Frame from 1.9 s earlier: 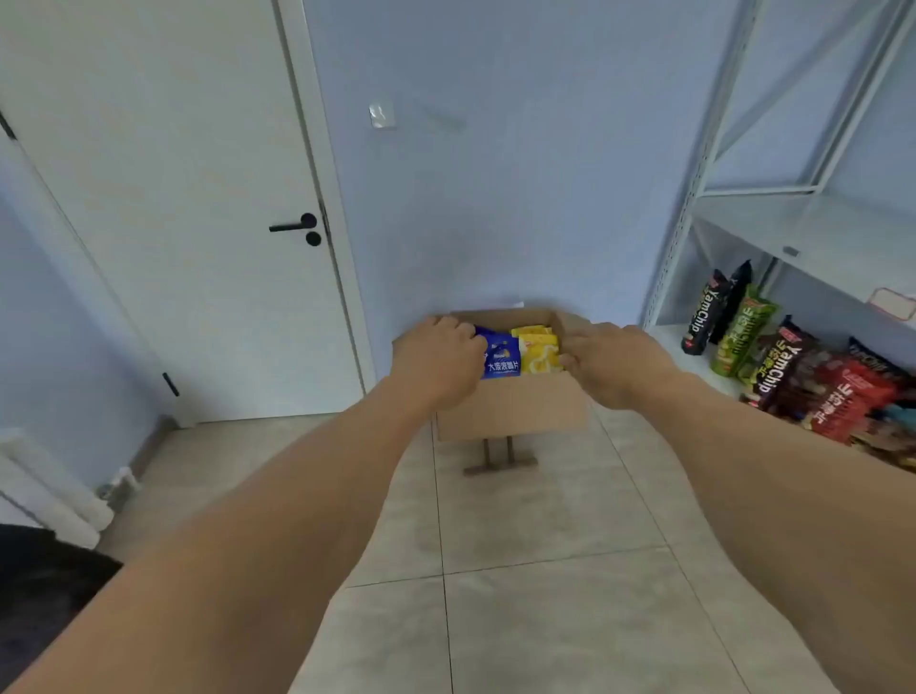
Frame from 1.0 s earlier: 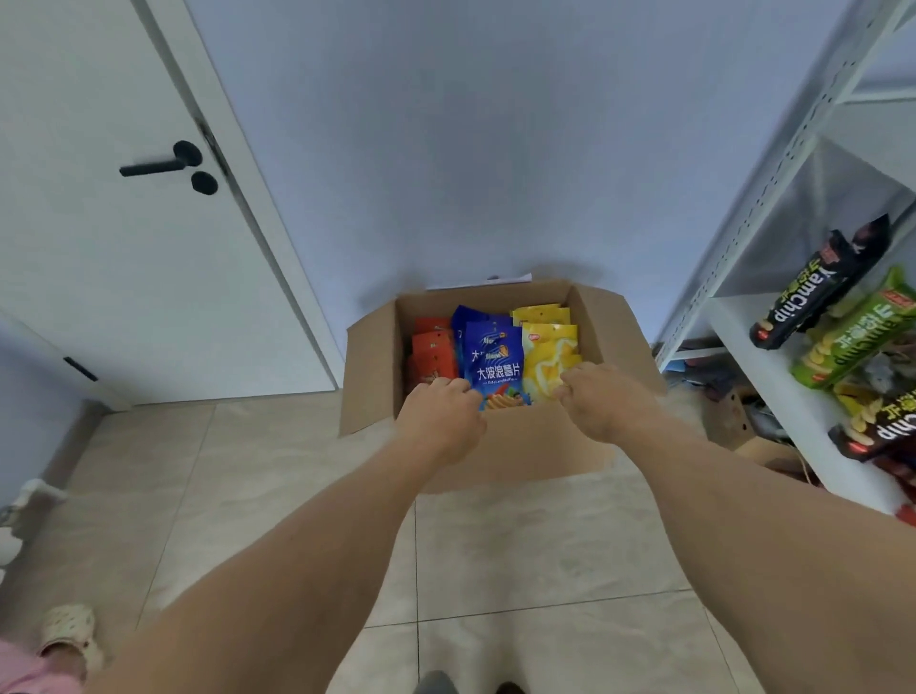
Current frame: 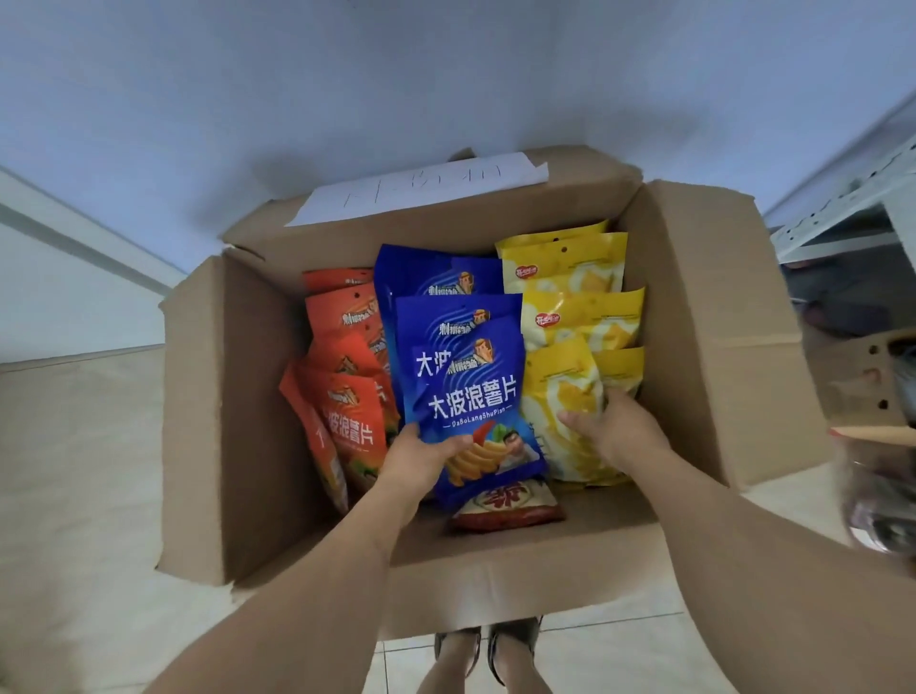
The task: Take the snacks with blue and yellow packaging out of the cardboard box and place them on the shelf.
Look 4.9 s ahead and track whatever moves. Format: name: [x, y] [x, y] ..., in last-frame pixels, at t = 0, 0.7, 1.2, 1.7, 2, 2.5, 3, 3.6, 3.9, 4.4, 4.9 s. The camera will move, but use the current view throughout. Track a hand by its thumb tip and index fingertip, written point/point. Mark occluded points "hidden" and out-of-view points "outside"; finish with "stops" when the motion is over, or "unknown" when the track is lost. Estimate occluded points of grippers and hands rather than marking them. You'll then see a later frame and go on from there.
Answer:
blue chip bag: [477, 412] [502, 409] [491, 400] hidden hidden hidden hidden hidden hidden hidden hidden
yellow cheese snack bag: [565, 409] [584, 408] [695, 374] hidden hidden hidden hidden hidden hidden hidden hidden
left hand: [471, 433]/[439, 426] [492, 444]/[475, 423] [451, 443]/[457, 415] unknown
right hand: [556, 408]/[591, 394] [572, 419]/[578, 410] [683, 383]/[680, 374] unknown

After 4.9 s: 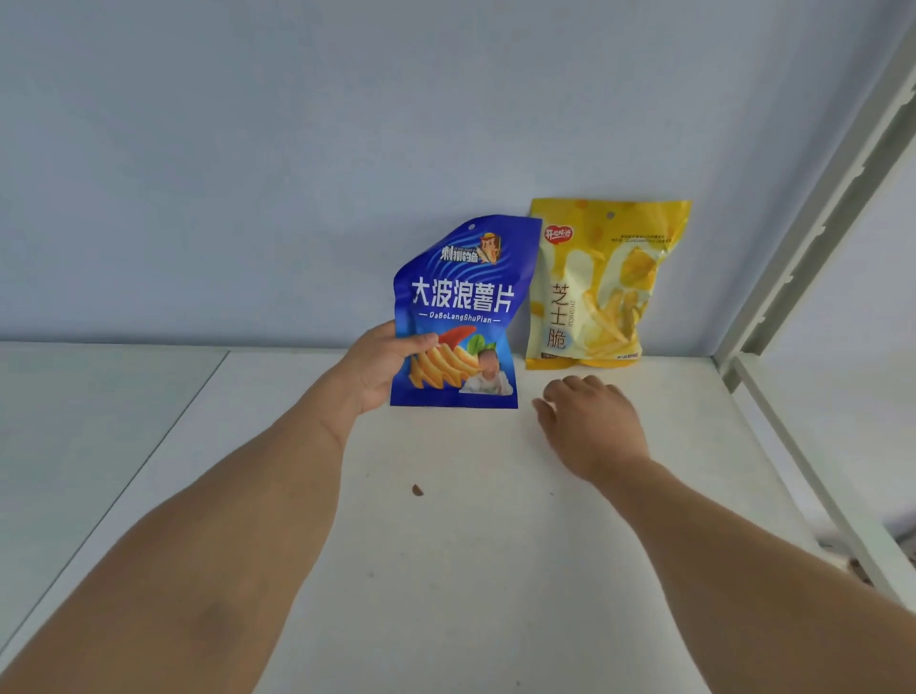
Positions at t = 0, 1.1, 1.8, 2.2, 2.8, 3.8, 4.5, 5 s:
blue chip bag: [461, 315] [470, 265] stops
left hand: [437, 339]/[443, 328] [378, 377]/[371, 363] outside unknown
right hand: [541, 397]/[552, 400] [471, 400]/[483, 396] outside unknown

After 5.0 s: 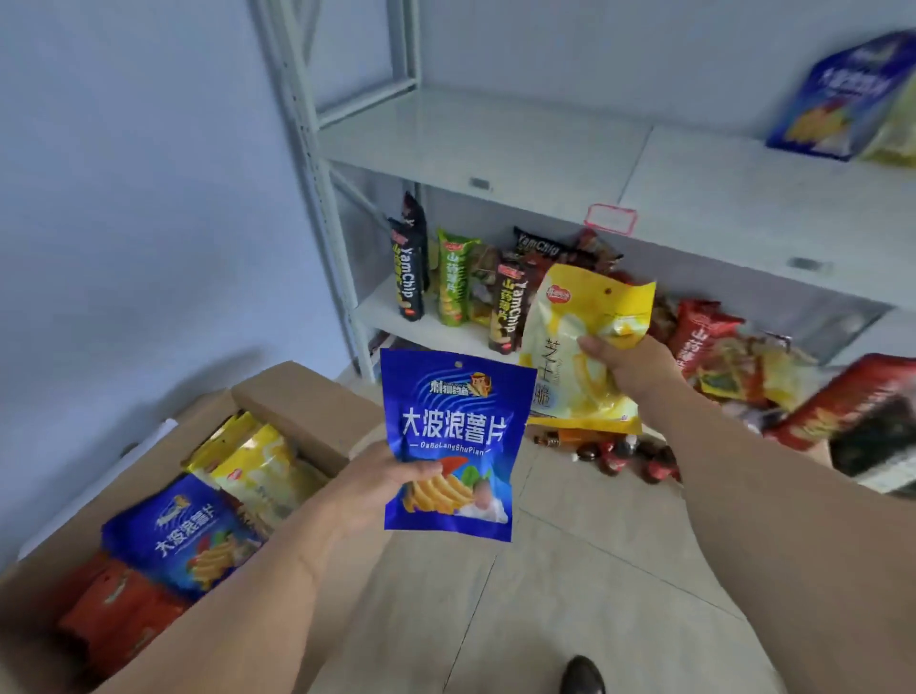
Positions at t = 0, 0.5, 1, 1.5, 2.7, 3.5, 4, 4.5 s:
blue chip bag: [454, 444] [725, 294] [817, 181] [803, 157] [802, 147] [808, 129] stops
yellow cheese snack bag: [584, 348] outside outside outside outside outside outside outside
left hand: [448, 469]/[445, 452] [738, 305]/[739, 294] [838, 174]/[837, 169] [836, 143]/[820, 141] [836, 126]/[821, 127] [838, 118]/[827, 115] [839, 113]/[831, 106] [833, 111]/[817, 103]
right hand: [580, 335]/[592, 337] outside outside outside outside outside outside outside

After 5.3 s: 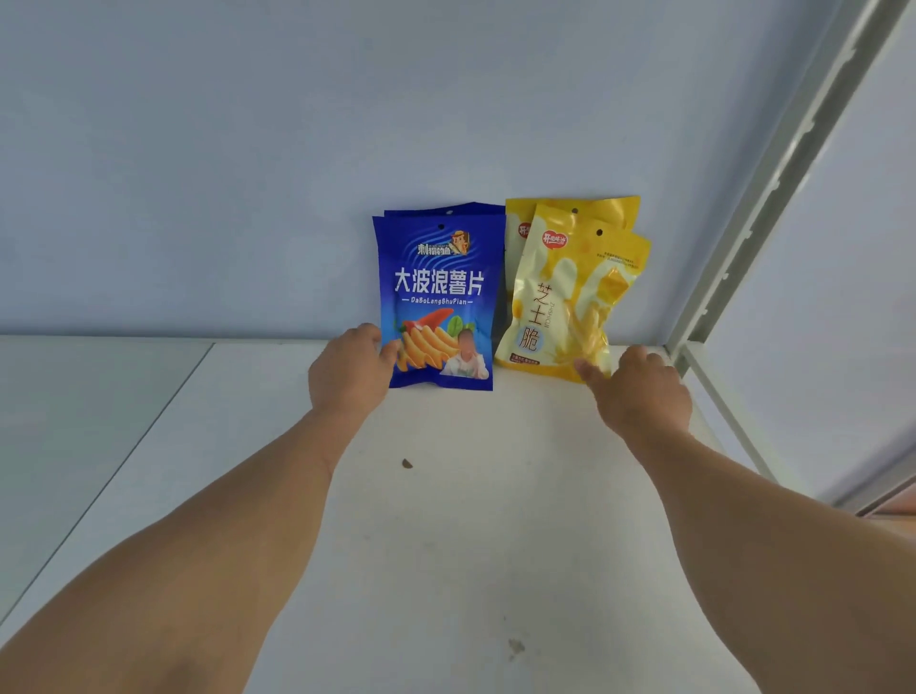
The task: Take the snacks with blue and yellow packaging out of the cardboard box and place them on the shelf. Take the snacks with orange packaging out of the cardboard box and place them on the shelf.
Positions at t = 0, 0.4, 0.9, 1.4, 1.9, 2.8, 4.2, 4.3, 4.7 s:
left hand: [388, 336]/[372, 340] [322, 499]/[307, 503] outside unknown
right hand: [582, 358]/[625, 368] [417, 480]/[420, 466] outside unknown

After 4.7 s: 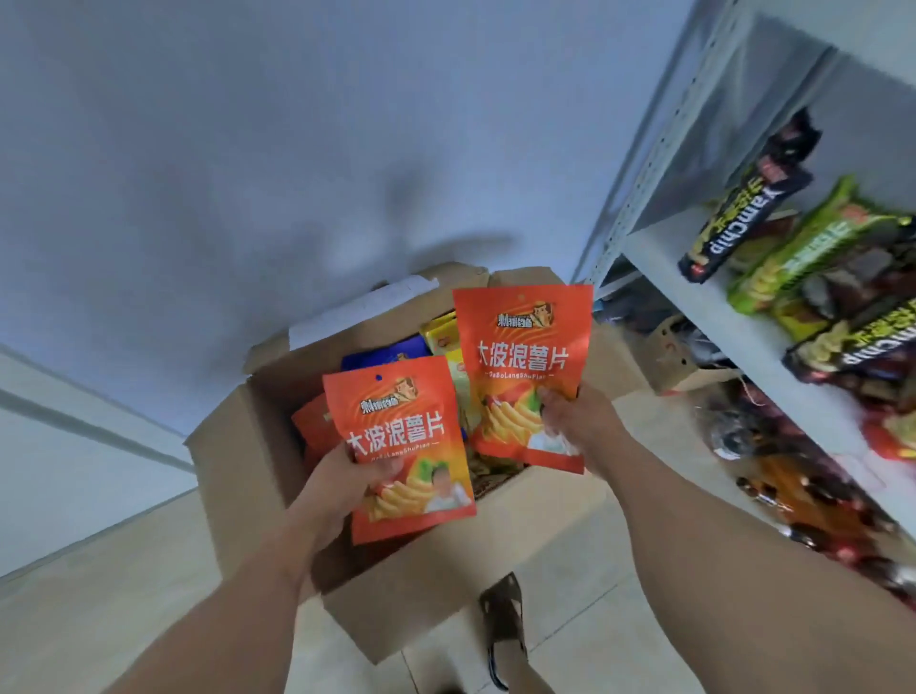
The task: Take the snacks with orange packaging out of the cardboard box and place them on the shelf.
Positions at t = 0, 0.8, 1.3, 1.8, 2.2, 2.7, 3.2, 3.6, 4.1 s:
orange chip bag: [401, 448] outside outside outside outside outside outside outside outside
orange chip bag: [525, 375] outside outside outside outside outside outside outside outside
left hand: [406, 470]/[396, 446] outside outside outside outside outside outside outside outside
right hand: [539, 388]/[537, 392] outside outside outside outside outside outside outside outside

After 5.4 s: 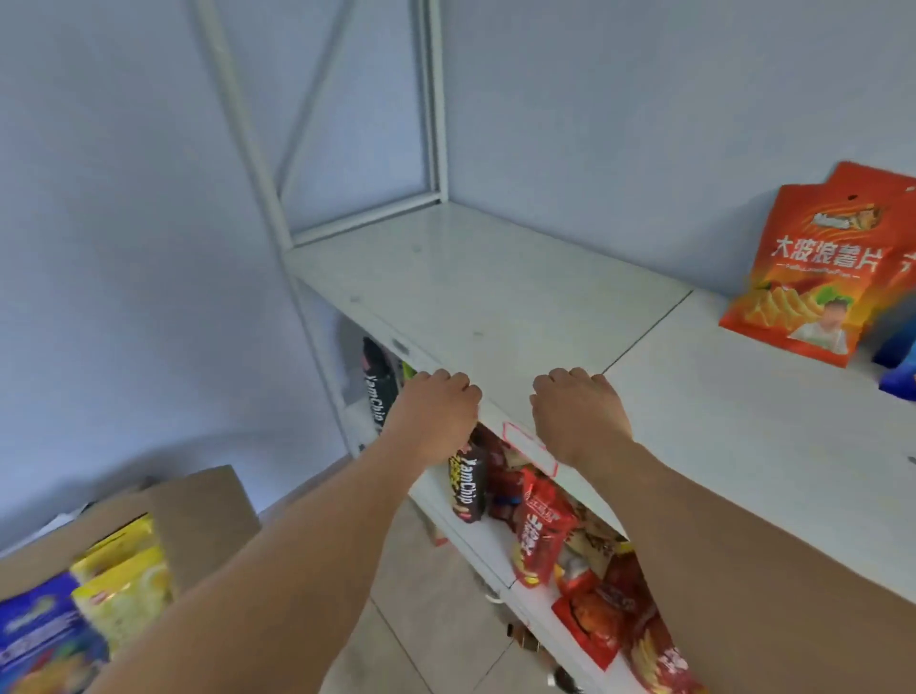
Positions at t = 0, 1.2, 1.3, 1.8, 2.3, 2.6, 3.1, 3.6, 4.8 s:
blue chip bag: [40, 641] [40, 641] [40, 641] [28, 662] [33, 656] [29, 672] outside outside outside
yellow cheese snack bag: [129, 598] [129, 598] [129, 598] [127, 615] [130, 643] [124, 626] [53, 604] outside outside
left hand: [471, 401]/[463, 401] outside outside outside [36, 657]/[16, 665] [33, 671]/[28, 675] outside outside outside
right hand: [543, 396]/[539, 387] outside outside/[7, 666] [109, 629]/[164, 602] [110, 649]/[164, 631] [116, 629]/[146, 617] [18, 618]/[88, 597] outside outside

